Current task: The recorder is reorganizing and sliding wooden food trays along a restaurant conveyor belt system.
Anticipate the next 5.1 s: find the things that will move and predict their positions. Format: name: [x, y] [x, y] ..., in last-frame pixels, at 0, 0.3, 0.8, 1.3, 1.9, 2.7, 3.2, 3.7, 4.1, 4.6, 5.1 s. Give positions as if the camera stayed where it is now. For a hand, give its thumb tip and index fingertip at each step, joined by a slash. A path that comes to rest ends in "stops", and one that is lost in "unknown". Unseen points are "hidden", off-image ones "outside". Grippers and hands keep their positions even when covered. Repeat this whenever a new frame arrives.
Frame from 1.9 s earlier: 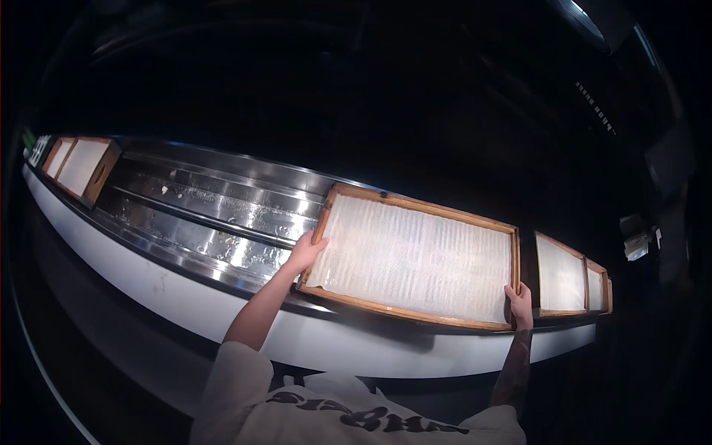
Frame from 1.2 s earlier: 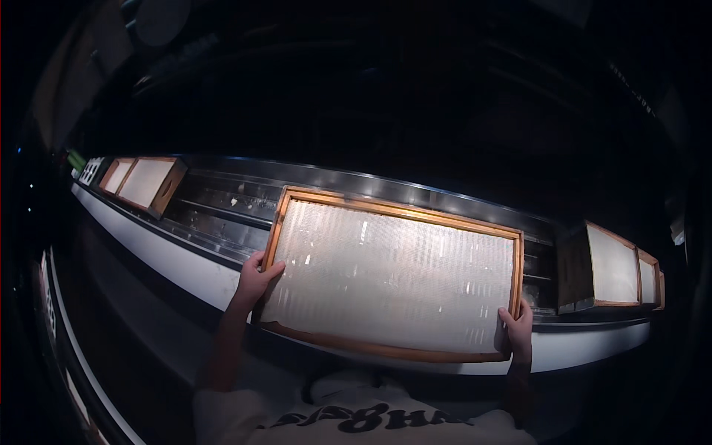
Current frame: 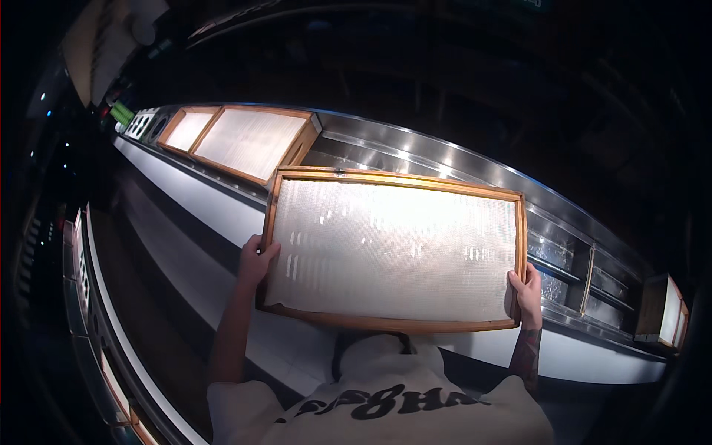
shallow wooden tray with white liner: [395, 250] [390, 212] [392, 189] [383, 182] [415, 184] stops
left hand: [278, 247]/[272, 247] [294, 194]/[293, 190] [318, 165]/[313, 163] [301, 164]/[292, 144] [324, 188]/[321, 183] [528, 352]/[526, 351] [595, 368]/[593, 368] [631, 353]/[632, 351] [644, 326]/[645, 322] [652, 303]/[648, 299] [653, 301]/[647, 299]
right hand: [512, 274]/[515, 265] [502, 257]/[505, 253] [493, 248]/[501, 247] [489, 238]/[496, 236] [502, 238]/[497, 235] [545, 420]/[548, 414] [573, 433]/[573, 429] [596, 421]/[596, 418] [619, 413]/[618, 411] unknown

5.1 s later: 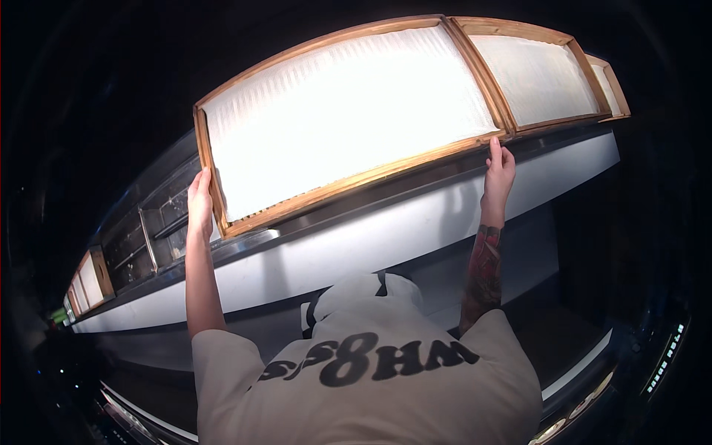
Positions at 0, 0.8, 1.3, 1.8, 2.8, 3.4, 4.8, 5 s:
shallow wooden tray with white liner: [347, 117] [368, 110] [346, 105] [275, 190] [156, 309] [136, 273] [123, 247] [123, 247]
left hand: [205, 170]/[213, 168] [197, 176]/[206, 177] [193, 165]/[200, 170] [161, 274]/[176, 274] [145, 354]/[133, 343] [120, 302]/[112, 289] [119, 294]/[117, 292] [149, 297]/[148, 293]
right hand: [494, 139]/[491, 146] [483, 87]/[472, 89] [473, 75]/[467, 81] [459, 96]/[451, 96] [218, 237]/[223, 235] [186, 247]/[194, 245] [179, 280]/[183, 263] [245, 326]/[248, 311]

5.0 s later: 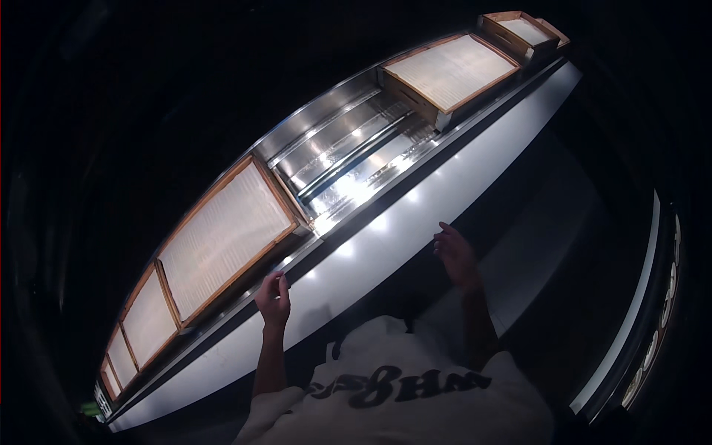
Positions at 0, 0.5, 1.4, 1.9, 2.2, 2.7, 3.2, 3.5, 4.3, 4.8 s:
shallow wooden tray with white liner: [451, 70] [451, 70] [451, 70] [448, 80] [447, 84] [385, 116] [357, 133] [360, 128] [383, 104] [383, 104]
left hand: [281, 280]/[279, 275] [392, 208]/[390, 198] [394, 124]/[391, 129] [392, 109]/[382, 113] [398, 104]/[393, 109] [316, 163]/[305, 160] [275, 197]/[265, 204] [270, 196]/[261, 204] [349, 137]/[337, 135] [452, 73]/[446, 68]
right hand: [444, 240]/[439, 227] [510, 225]/[503, 219] [518, 85]/[516, 76] [489, 50]/[489, 56] [490, 50]/[489, 58] [454, 71]/[452, 81] [427, 87]/[424, 95] [426, 89]/[421, 95] [538, 127]/[532, 128] [572, 129]/[569, 127]

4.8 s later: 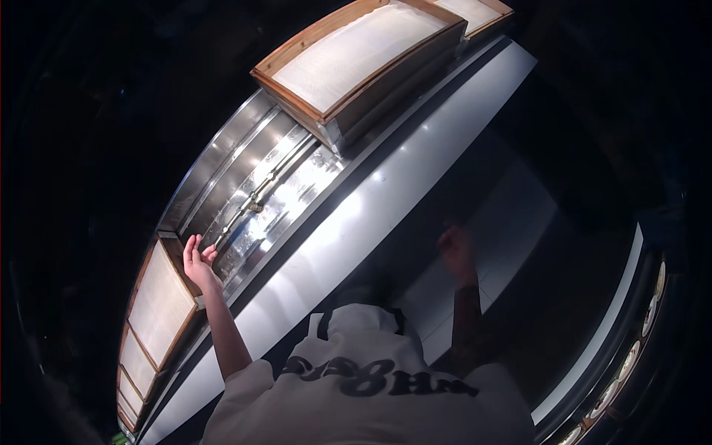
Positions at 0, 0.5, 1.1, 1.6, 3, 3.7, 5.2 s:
deep wooden tray with white liner: [358, 52] [358, 52] [367, 53] [362, 74] [284, 141] [264, 162] [287, 112]
left hand: [195, 248]/[192, 237] [279, 134]/[273, 125] [288, 134]/[278, 130] [286, 128]/[280, 129] [194, 226]/[195, 218] [208, 251]/[204, 251] [311, 127]/[303, 109]
right hand: [451, 231]/[448, 224] [489, 162]/[490, 153] [464, 20]/[459, 19] [443, 12]/[435, 17] outside/[382, 5] [359, 34]/[347, 24] [460, 64]/[459, 64]

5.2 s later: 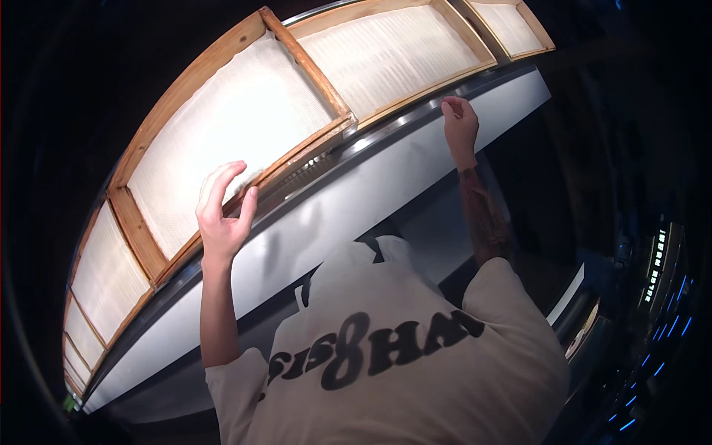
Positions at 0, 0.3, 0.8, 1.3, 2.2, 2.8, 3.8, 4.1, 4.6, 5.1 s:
deep wooden tray with white liner: [228, 145] [228, 145] [197, 145] [190, 146] [205, 160] [210, 157] [200, 158] [200, 163] stops
left hand: [247, 188]/[240, 167] [294, 122]/[290, 113] [277, 101]/[258, 109] [271, 108]/[241, 112] [288, 112]/[265, 120] [302, 99]/[269, 109] [309, 109]/[273, 107] [303, 111]/[268, 107] [298, 111]/[274, 110] [307, 303]/[295, 299]
right hand: [444, 103]/[443, 102] [449, 121]/[447, 122] [456, 68]/[453, 67] [391, 120]/[392, 110] [424, 104]/[425, 94] [421, 105]/[424, 96] [488, 47]/[494, 48] [474, 44]/[487, 53] [477, 46]/[481, 41] [360, 96]/[351, 92]

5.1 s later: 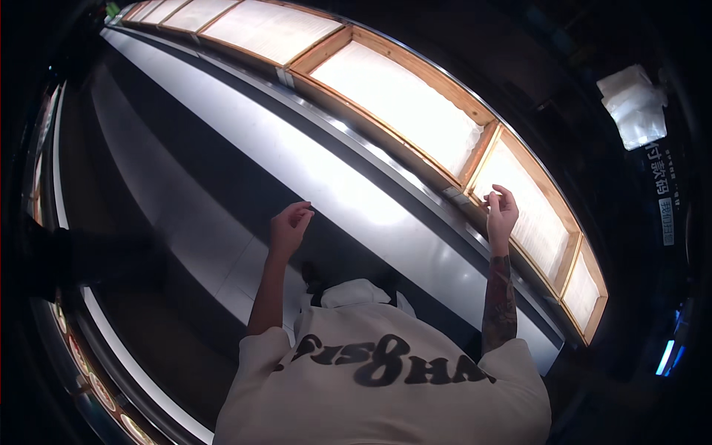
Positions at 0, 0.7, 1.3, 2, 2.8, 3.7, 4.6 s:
left hand: [308, 213]/[308, 202] [183, 235]/[184, 232] [141, 171]/[142, 171] [110, 132]/[113, 131] [98, 110]/[99, 110] [112, 59]/[114, 59] [128, 22]/[128, 21]
right hand: [494, 196]/[494, 189] [279, 118]/[278, 117] [207, 86]/[207, 87] [154, 78]/[154, 80] [128, 67]/[129, 69] [133, 42]/[133, 44] [136, 20]/[139, 19]

